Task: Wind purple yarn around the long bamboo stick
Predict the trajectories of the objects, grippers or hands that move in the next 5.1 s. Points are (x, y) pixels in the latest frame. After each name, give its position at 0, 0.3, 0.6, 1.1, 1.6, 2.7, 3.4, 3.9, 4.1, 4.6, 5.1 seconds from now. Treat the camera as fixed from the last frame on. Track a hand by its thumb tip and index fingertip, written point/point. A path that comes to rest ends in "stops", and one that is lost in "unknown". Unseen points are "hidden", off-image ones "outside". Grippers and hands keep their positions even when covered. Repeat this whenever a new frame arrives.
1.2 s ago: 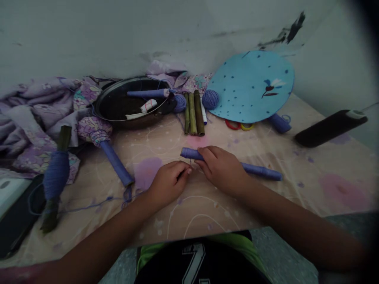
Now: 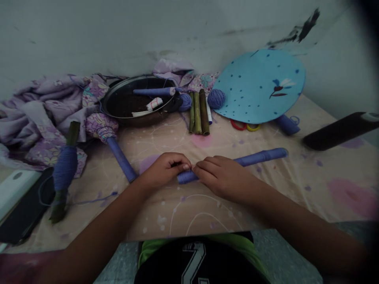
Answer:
long bamboo stick wrapped in purple yarn: (233, 164) (231, 163) (241, 163) (248, 166) (246, 168) (227, 169) (240, 169) (247, 173) (251, 175) (247, 172) (238, 170)
left hand: (190, 167)/(189, 172) (193, 170)/(190, 173) (194, 170)/(195, 174) (188, 168)/(190, 168) (185, 164)/(190, 165) (188, 166)/(192, 167) (200, 168)/(199, 173) (198, 169)/(198, 172) (196, 168)/(196, 170) (192, 166)/(195, 171) (198, 166)/(194, 172)
right hand: (201, 177)/(194, 172) (203, 171)/(196, 164) (205, 161)/(203, 153) (207, 163)/(207, 163) (205, 174)/(202, 173) (201, 175)/(196, 163) (207, 157)/(208, 157) (206, 161)/(207, 160) (204, 164)/(207, 163) (203, 180)/(204, 176) (203, 184)/(202, 176)

